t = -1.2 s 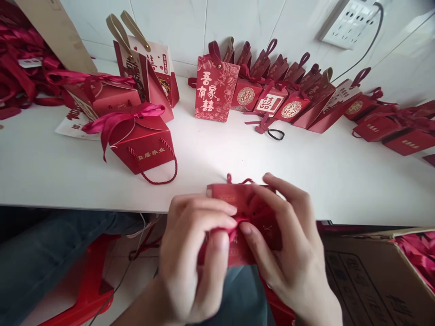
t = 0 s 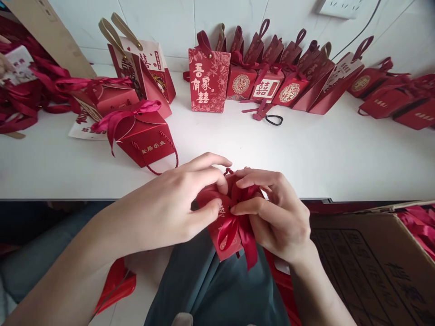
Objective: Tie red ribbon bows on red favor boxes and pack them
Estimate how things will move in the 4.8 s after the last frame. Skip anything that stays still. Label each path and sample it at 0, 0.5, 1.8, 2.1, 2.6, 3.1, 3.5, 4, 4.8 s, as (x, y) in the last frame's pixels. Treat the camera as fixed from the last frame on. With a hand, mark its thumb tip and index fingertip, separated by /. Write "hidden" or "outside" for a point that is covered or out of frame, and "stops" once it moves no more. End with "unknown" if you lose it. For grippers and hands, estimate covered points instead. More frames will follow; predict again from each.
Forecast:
red favor box with gold lettering on the lid and ribbon bow: (231, 216) (232, 215) (230, 209) (233, 210) (234, 197) (235, 196) stops
left hand: (218, 199)/(228, 205) (223, 203)/(231, 212) (222, 192)/(233, 205) (231, 204)/(241, 201) (224, 210)/(237, 200) (229, 213)/(238, 203) (228, 216)/(239, 204) (229, 213)/(238, 200) (229, 216)/(238, 200)
right hand: (247, 201)/(233, 217) (247, 200)/(236, 217) (245, 207)/(226, 206) (237, 212)/(233, 207) (241, 212)/(234, 210) (245, 205)/(239, 209) (246, 204)/(242, 209) (249, 203)/(240, 208) (253, 201)/(245, 207)

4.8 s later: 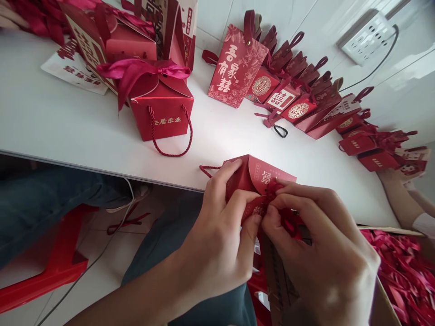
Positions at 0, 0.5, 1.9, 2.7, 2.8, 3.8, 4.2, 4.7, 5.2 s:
red favor box with gold lettering on the lid and ribbon bow: (258, 193) (260, 193) (258, 192) (261, 199) (263, 200) (270, 196) (264, 190) (265, 191) (262, 190)
left hand: (249, 216)/(264, 201) (248, 215)/(264, 203) (251, 213)/(263, 200) (249, 184)/(252, 193) (251, 186)/(253, 194) (254, 201)/(266, 203) (253, 201)/(267, 201) (253, 203)/(265, 201) (252, 205)/(265, 202)
right hand: (281, 205)/(274, 210) (275, 206)/(267, 211) (279, 201)/(275, 205) (295, 124)/(284, 118) (297, 140)/(286, 125) (275, 210)/(271, 206) (271, 208)/(268, 207) (272, 202)/(268, 206) (272, 200)/(269, 209)

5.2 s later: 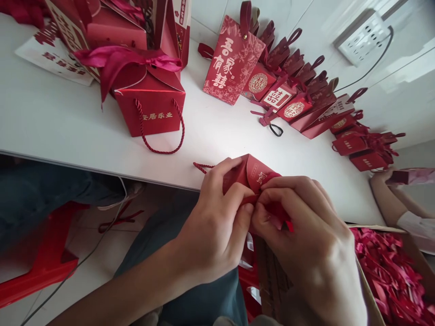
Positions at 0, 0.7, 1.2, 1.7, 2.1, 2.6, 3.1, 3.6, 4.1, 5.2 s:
red favor box with gold lettering on the lid and ribbon bow: (253, 190) (255, 192) (256, 193) (256, 192) (255, 191) (254, 192) (255, 191) (254, 191) (255, 192) (252, 200)
left hand: (243, 206)/(256, 203) (246, 205)/(258, 202) (247, 205)/(257, 202) (246, 204)/(257, 203) (246, 206)/(257, 203) (245, 204)/(256, 201) (247, 202)/(258, 198) (242, 203)/(256, 202) (243, 204)/(255, 201) (242, 162)/(234, 161)
right hand: (263, 201)/(260, 209) (264, 200)/(262, 205) (264, 201)/(262, 207) (264, 201)/(262, 207) (268, 201)/(264, 209) (265, 201)/(260, 207) (268, 201)/(262, 206) (264, 202)/(261, 213) (268, 207)/(262, 208) (266, 201)/(269, 195)

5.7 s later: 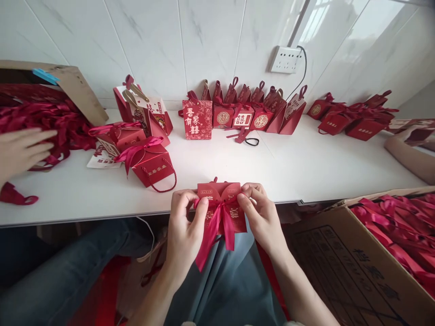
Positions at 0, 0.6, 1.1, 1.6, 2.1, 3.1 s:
red favor box with gold lettering on the lid and ribbon bow: (221, 207) (221, 206) (223, 209) (235, 204) (238, 208) (242, 224)
left hand: (203, 198)/(202, 204) (202, 199)/(198, 204) (203, 200)/(200, 205) (243, 240)/(260, 241) (246, 245)/(262, 251) unknown
right hand: (239, 193)/(239, 205) (246, 207)/(246, 195) (227, 232)/(243, 182) (235, 229)/(268, 182) (238, 231)/(273, 185) (243, 251)/(291, 193)

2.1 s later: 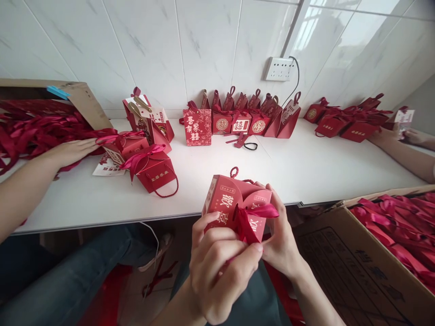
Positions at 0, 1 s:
red favor box with gold lettering on the lid and ribbon bow: (238, 210) (242, 225)
right hand: (239, 233)/(270, 187) (244, 251)/(285, 193)

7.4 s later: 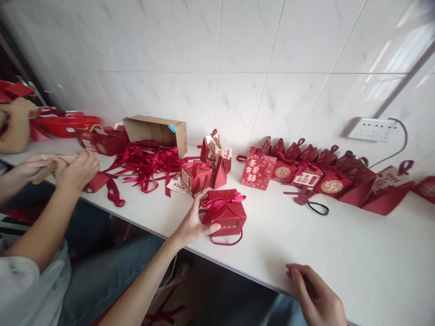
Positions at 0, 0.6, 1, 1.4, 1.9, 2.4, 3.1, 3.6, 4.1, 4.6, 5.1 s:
red favor box with rope handle and satin ribbon: (225, 212) (270, 248) (274, 248) (247, 240) (257, 245) (261, 244) (307, 265) (305, 273) (272, 252) (274, 254) (277, 253)
left hand: (221, 226)/(209, 192) (243, 244)/(240, 216) (255, 236)/(244, 250) (224, 224)/(220, 231) (234, 232)/(229, 242) (197, 220)/(194, 227) (292, 147)/(301, 145) (219, 143)/(233, 158) (272, 232)/(272, 233) (272, 231)/(267, 236) (273, 227)/(271, 234)
right hand: (291, 271)/(288, 274) (323, 247)/(301, 251) (290, 218)/(292, 236) (331, 218)/(328, 233) (272, 210)/(283, 230) (369, 228)/(364, 240) (379, 141)/(351, 157) outside (281, 232)/(272, 233) (285, 238)/(287, 241) (286, 240)/(286, 243)

